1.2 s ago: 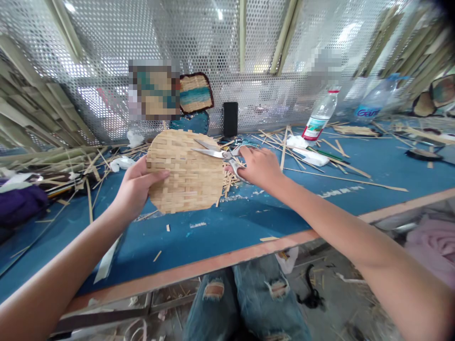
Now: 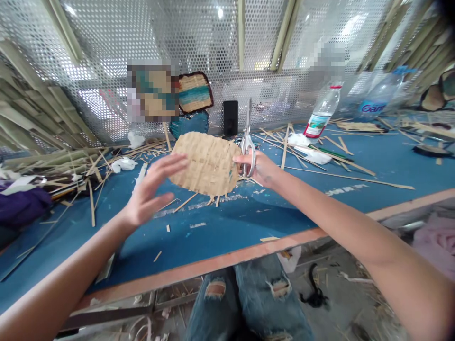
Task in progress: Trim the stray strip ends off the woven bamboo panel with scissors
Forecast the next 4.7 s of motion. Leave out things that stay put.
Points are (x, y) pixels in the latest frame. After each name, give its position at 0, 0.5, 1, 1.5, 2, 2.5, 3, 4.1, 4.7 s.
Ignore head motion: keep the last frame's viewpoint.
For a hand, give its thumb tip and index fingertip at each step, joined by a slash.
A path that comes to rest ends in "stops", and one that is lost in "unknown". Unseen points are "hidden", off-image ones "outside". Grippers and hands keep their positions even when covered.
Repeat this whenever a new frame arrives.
woven bamboo panel: (205, 164) (205, 173) (173, 143) (182, 148) (188, 149) (187, 150) (185, 146) (186, 151) (184, 151)
silver scissors: (247, 140) (247, 137) (235, 155) (235, 155) (239, 151) (239, 152) (238, 150) stops
left hand: (178, 191)/(187, 166) (177, 169)/(185, 175) (158, 158)/(158, 156) (167, 164)/(167, 160) (172, 170)/(176, 163) (172, 171)/(176, 163) (157, 163)/(172, 155) (163, 167)/(172, 161) (163, 167)/(170, 161)
right hand: (232, 160)/(231, 158) (232, 159)/(229, 156) (233, 148)/(230, 173) (232, 153)/(229, 175) (230, 158)/(243, 170) (230, 158)/(248, 169) (236, 148)/(232, 174) (229, 155)/(236, 176) (229, 155)/(236, 176)

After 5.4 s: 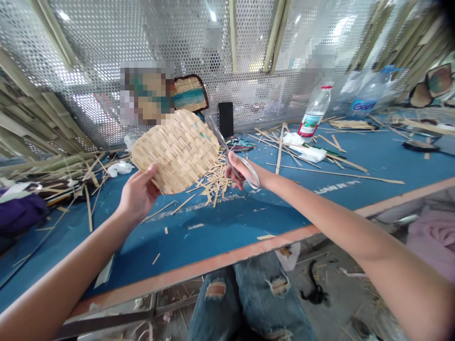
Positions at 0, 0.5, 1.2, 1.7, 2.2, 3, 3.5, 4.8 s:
woven bamboo panel: (176, 152) (177, 154) (183, 160) (187, 161) (183, 160) (180, 158) (183, 159) (186, 166)
left hand: (158, 168)/(162, 165) (158, 167)/(160, 165) (163, 172)/(165, 171) (166, 173)/(167, 173) (164, 171)/(165, 169) (161, 170)/(163, 168) (164, 172)/(165, 171) (164, 173)/(167, 172)
right hand: (229, 151)/(228, 179) (226, 157)/(230, 181) (226, 156)/(232, 182) (228, 152)/(231, 181) (228, 153)/(230, 181) (221, 158)/(231, 183) (226, 156)/(235, 181) (234, 151)/(231, 182)

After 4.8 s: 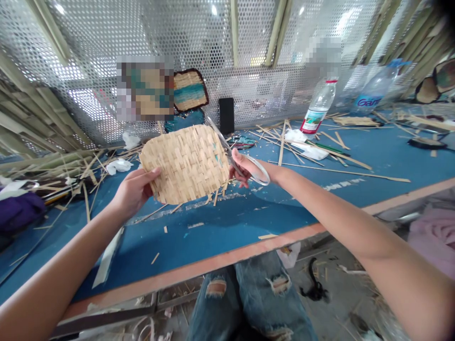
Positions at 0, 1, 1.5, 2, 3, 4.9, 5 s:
woven bamboo panel: (186, 164) (174, 174) (162, 189) (172, 182) (227, 147) (246, 146) (248, 147)
silver scissors: (234, 155) (235, 153) (259, 147) (286, 155) stops
left hand: (162, 171)/(166, 169) (147, 172)/(150, 171) (146, 177)/(145, 182) (151, 147)/(144, 117) (216, 146)/(212, 142) (234, 162)/(229, 159) (233, 163)/(229, 160)
right hand: (235, 148)/(231, 180) (231, 162)/(240, 163) (265, 150)/(271, 149) (206, 161)/(201, 154) (249, 145)/(245, 140) (272, 130)/(267, 131) unknown

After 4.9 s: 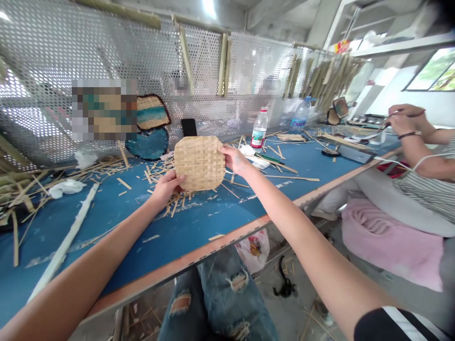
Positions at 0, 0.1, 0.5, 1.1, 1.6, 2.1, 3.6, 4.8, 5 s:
woven bamboo panel: (200, 163) (200, 164) (202, 167) (203, 169) (201, 172) stops

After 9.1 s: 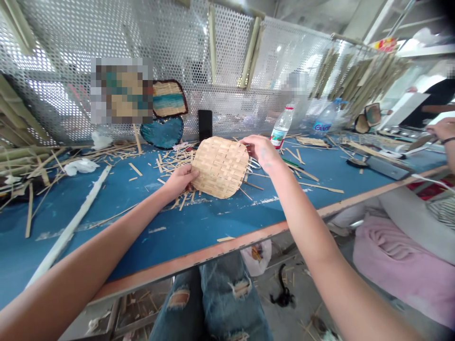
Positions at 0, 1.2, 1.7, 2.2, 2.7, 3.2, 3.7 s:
woven bamboo panel: (220, 168) (220, 172) (209, 172) (211, 172) (212, 171) (211, 171) (218, 162)
left hand: (202, 173)/(197, 176) (189, 123)/(188, 121) (191, 156)/(193, 135) (201, 153)/(205, 144) (208, 155)/(216, 144) (205, 152)/(214, 142) (198, 147)/(205, 133)
right hand: (243, 142)/(241, 144) (235, 152)/(233, 148) (225, 147)/(221, 141) (225, 149)/(223, 144) (226, 152)/(221, 143) (238, 136)/(229, 126) (237, 139)/(233, 134)

